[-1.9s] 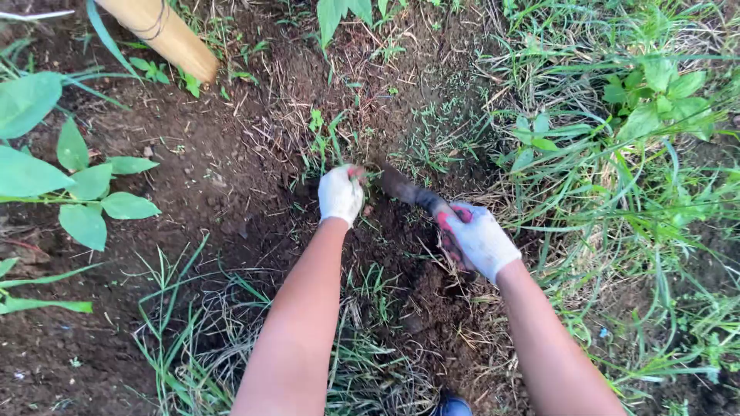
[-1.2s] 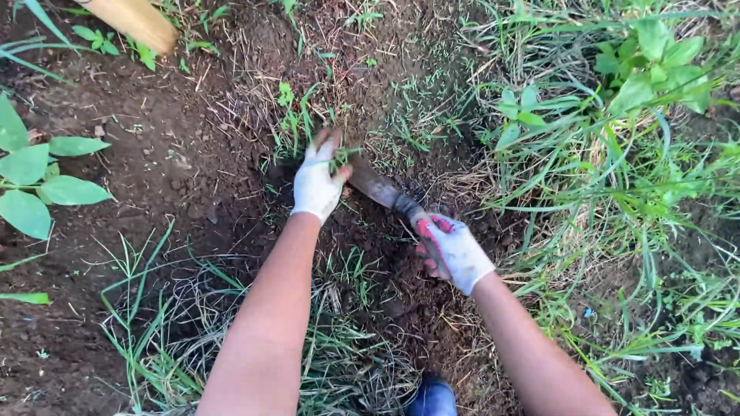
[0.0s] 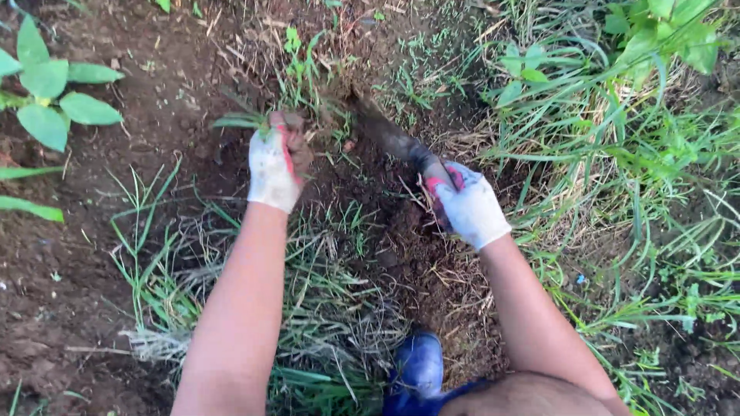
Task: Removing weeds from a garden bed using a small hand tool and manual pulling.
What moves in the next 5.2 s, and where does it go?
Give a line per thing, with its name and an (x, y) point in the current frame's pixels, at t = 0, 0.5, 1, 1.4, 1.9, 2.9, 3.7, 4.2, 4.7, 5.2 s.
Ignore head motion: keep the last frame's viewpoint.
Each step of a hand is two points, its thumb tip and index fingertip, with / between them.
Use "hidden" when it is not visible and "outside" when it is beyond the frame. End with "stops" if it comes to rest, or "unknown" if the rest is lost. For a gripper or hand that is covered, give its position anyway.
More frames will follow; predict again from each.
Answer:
weeding knife with wooden handle: (414, 151) (416, 191) (381, 281) (368, 284) outside outside outside outside outside outside
long-bladed grass clump: (642, 254) (642, 254) (642, 254) (642, 254) (642, 254) (642, 254) (642, 254) (660, 328) (652, 341) (705, 327)
left hand: (274, 113)/(291, 123) (312, 255)/(310, 218) (295, 310)/(301, 281) (271, 253)/(271, 246) (396, 350)/(415, 301) (452, 362)/(440, 338) (610, 369)/(637, 333) (624, 338)/(623, 341) (608, 352)/(608, 355) (686, 341)/(674, 351)
right hand: (434, 183)/(442, 163) (448, 226)/(449, 200) (430, 310)/(399, 273) (412, 310)/(384, 280) outside outside outside outside outside outside

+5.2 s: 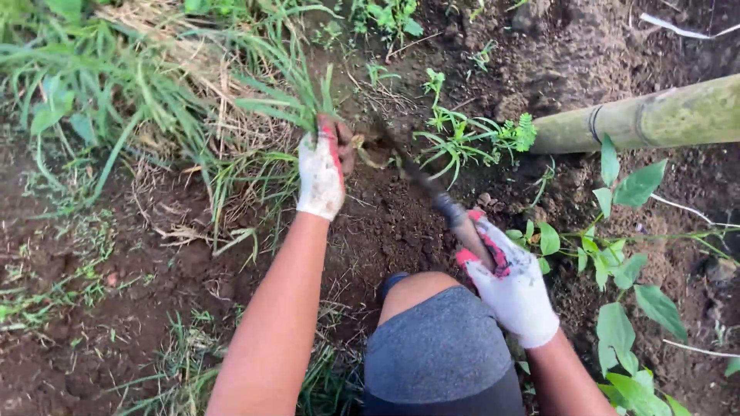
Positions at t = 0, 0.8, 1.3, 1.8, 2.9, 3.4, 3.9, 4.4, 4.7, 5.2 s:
weeding knife with wooden handle: (439, 199) (393, 215) (376, 222) (358, 217) (352, 211) (358, 214) (394, 223) (380, 222) (376, 226) (299, 265)
long-bladed grass clump: (303, 104) (318, 316) (318, 316) (318, 316) (318, 316) (318, 316) (318, 316) (318, 316) hidden hidden
small weed with dry strands: hidden (295, 163) (294, 169) (303, 176) (260, 163) (278, 211) hidden hidden hidden hidden
left hand: (324, 119)/(338, 129) (302, 201)/(313, 164) (300, 179)/(289, 189) (296, 186)/(292, 189) (255, 164)/(266, 157) (269, 225)/(269, 237) (301, 227)/(287, 219) (314, 188)/(312, 192) (303, 274)/(300, 275) (246, 250)/(238, 249)
right hand: (467, 255)/(483, 219) (419, 245)/(416, 228) (401, 247)/(397, 239) (369, 235)/(373, 243) (387, 258)/(385, 221) (390, 256)/(389, 219) (425, 247)/(421, 234) (408, 244)/(403, 236) (413, 247)/(407, 230) (330, 280)/(327, 272)

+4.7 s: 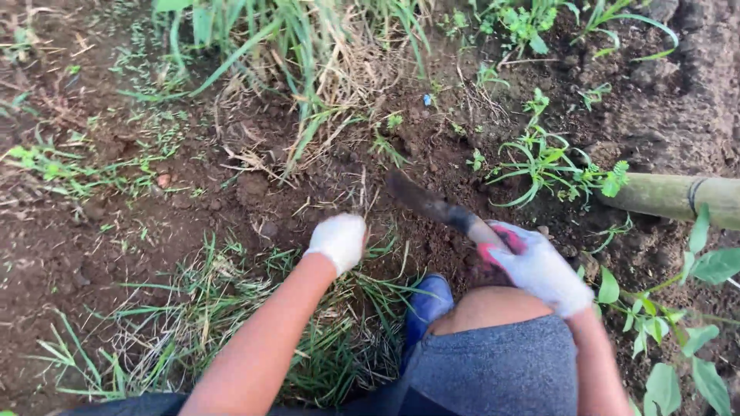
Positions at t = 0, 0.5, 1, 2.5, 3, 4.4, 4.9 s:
weeding knife with wooden handle: (451, 215) (378, 223) (374, 231) (462, 179) (429, 164) (459, 158) (438, 173)
handful of green and dry grass: hidden hidden hidden (359, 107) (368, 114) (373, 283) (371, 263)
left hand: (358, 237)/(353, 237) (309, 196)/(300, 193) (304, 246)/(311, 243) (372, 112)/(373, 113) (374, 121)/(379, 127) (343, 299)/(342, 295) (356, 155)/(338, 132)
right hand: (484, 247)/(478, 229) (405, 246)/(400, 239) (409, 254)/(402, 245) (485, 205)/(481, 199) (444, 182)/(439, 183) (488, 196)/(485, 176) (472, 210)/(466, 187)

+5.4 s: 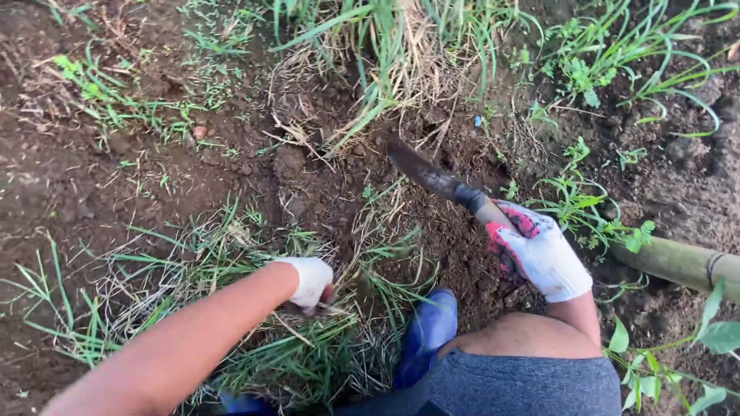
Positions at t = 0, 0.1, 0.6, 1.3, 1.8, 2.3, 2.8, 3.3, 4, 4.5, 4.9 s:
weeding knife with wooden handle: (462, 194) (454, 194) (445, 194) (442, 195) (447, 178) (470, 225) hidden hidden hidden hidden hidden
bunch of dry stalks: (295, 135) (295, 135) (295, 135) (294, 129) (321, 257) hidden hidden hidden hidden hidden hidden
left hand: (323, 289)/(326, 292) (323, 262)/(327, 262) (339, 139)/(336, 138) (309, 153)/(302, 135) (299, 275)/(309, 273) (258, 413)/(264, 405) unknown
right hand: (492, 228)/(485, 207) (484, 230)/(477, 209) (477, 230)/(469, 207) (471, 229)/(467, 211) (481, 208)/(476, 193) (517, 275)/(524, 226) unknown

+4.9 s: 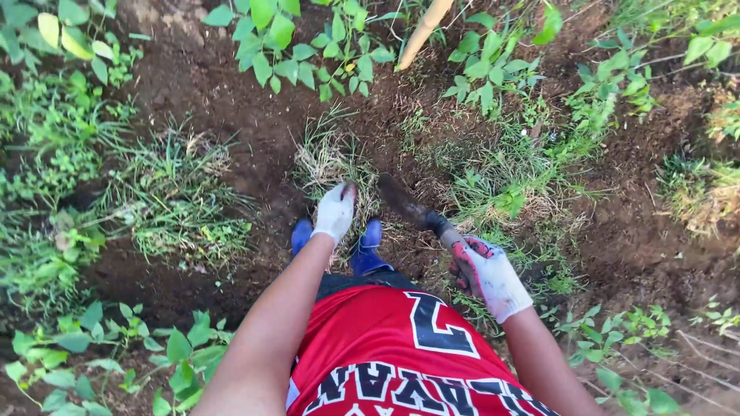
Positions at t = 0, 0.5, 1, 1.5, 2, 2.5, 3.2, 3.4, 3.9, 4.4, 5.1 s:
weeding knife with wooden handle: (434, 222) (440, 255) (443, 293) (503, 332) (505, 380) (484, 372) (478, 286) (473, 281) (454, 260) (468, 267) (444, 315)
left hand: (353, 184)/(351, 188) (360, 204)/(359, 197) (379, 217)/(380, 209) (489, 265)/(479, 254) (541, 307)/(542, 300) (533, 324)/(534, 322) (533, 276)/(532, 281) (534, 271)/(532, 273) (522, 259)/(519, 263) (530, 264)/(528, 270) (504, 284)/(503, 285)
right hand: (457, 249)/(452, 242) (454, 286)/(448, 284) (447, 323)/(438, 319) (496, 350)/(488, 348) (497, 390)/(491, 393) (476, 376)/(469, 368) (473, 279)/(474, 266) (470, 269)/(468, 262) (450, 250)/(451, 244) (463, 259)/(465, 251) (438, 308)/(440, 299)

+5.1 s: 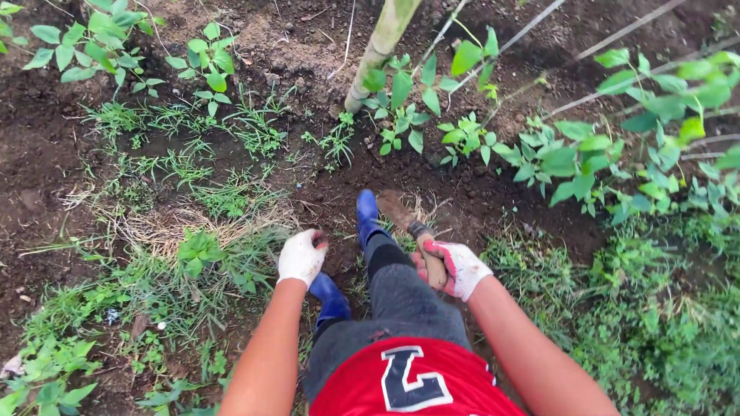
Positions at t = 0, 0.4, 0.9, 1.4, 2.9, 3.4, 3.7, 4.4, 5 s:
weeding knife with wooden handle: (416, 229) (395, 165) (374, 153) (364, 155) (366, 151) (375, 149) (372, 152) (368, 169) (360, 173)
spreading grass tuft: (335, 144) (335, 144) (335, 144) (335, 142) (341, 141) (346, 140) (375, 176) stops
left hand: (326, 243)/(320, 235) (348, 161)/(342, 162) (344, 137)/(342, 129) (337, 143)/(337, 144) (333, 140)/(336, 140) (343, 148)/(343, 149) (380, 191)/(380, 184) (337, 166)/(337, 164) (335, 161)/(333, 156)
right hand: (428, 244)/(419, 248) (400, 175)/(400, 175) (381, 159)/(381, 162) (368, 162)/(370, 165) (371, 162)/(374, 155) (381, 161)/(386, 155) (379, 163)/(383, 155) (377, 172)/(378, 176) (366, 175)/(368, 181)

